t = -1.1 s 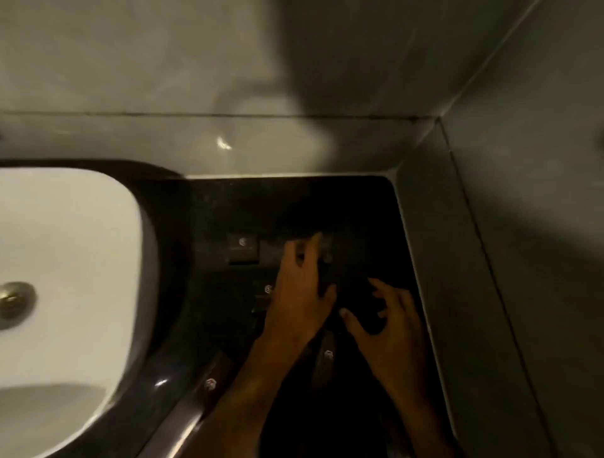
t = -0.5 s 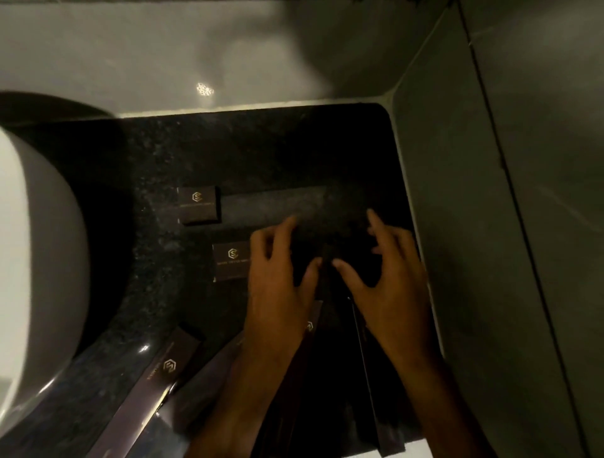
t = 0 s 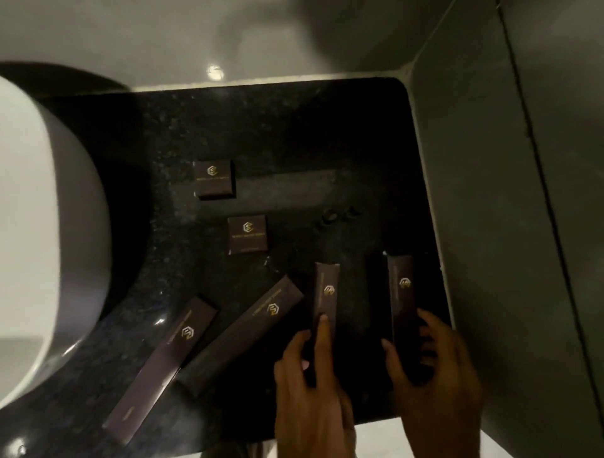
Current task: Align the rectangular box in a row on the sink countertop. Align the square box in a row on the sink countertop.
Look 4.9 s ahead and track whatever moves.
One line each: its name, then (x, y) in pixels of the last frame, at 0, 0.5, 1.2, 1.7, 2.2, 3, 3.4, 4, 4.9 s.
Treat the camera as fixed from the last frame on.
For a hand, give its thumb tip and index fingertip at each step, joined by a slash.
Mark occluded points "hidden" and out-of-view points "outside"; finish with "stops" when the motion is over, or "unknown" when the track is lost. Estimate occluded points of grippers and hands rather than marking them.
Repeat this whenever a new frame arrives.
long brown rectangular box: (161, 368) (156, 373) (223, 360) (218, 363) (218, 364) (218, 364) (218, 364) (218, 364) (223, 361)
long brown rectangular box: (242, 335) (221, 346) (274, 355) stops
slim brown rectangular box: (324, 330) (279, 383) stops
slim brown rectangular box: (406, 326) (385, 326) stops
small brown square box: (213, 178) (213, 178) (213, 178) (213, 178) (211, 179) (206, 241) stops
small brown square box: (247, 234) (247, 234) (247, 234) (247, 234) (247, 234) (262, 237) stops
left hand: (366, 399)/(334, 322) (172, 408)/(169, 348) (231, 409)/(210, 340) (220, 409)/(206, 340) (209, 238)/(188, 159) (210, 277)/(196, 223) (204, 263)/(205, 216) (211, 262)/(207, 215) (223, 437)/(215, 360)
right hand: (379, 352)/(414, 312) (205, 382)/(230, 320) (284, 386)/(281, 337) (280, 388)/(279, 336) (237, 269)/(238, 201) (262, 260)/(253, 213) (262, 260)/(256, 216) (262, 260)/(256, 216) (281, 418)/(278, 345)

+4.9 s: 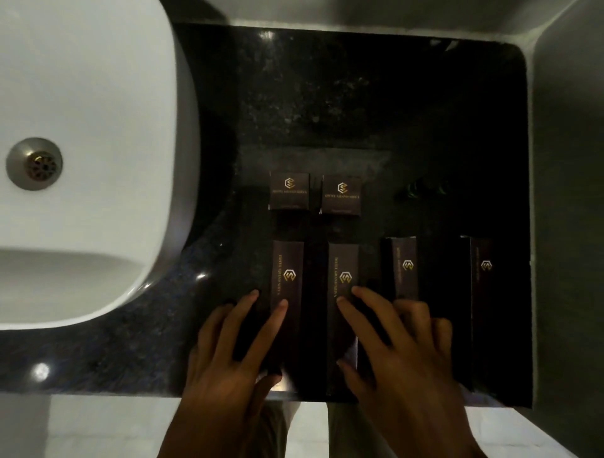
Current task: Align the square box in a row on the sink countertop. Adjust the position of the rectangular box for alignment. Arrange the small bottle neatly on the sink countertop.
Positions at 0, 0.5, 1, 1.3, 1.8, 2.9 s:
slim brown rectangular box: (406, 293) (406, 293) (397, 306) (397, 306) (400, 311) (412, 312)
slim brown rectangular box: (487, 308) (487, 308) (492, 310) (473, 318) stops
small dark green bottle: (443, 189) (443, 189) (443, 189) (443, 189) (443, 189) (452, 200)
left hand: (283, 389)/(283, 312) (288, 379)/(279, 307) (439, 423)/(408, 321) (429, 414)/(408, 322) (437, 409)/(420, 319) (423, 211)/(422, 180)
right hand: (342, 381)/(346, 309) (339, 376)/(348, 302) (472, 352)/(494, 301) (462, 362)/(476, 313) (462, 361)/(497, 304) (448, 206)/(459, 184)

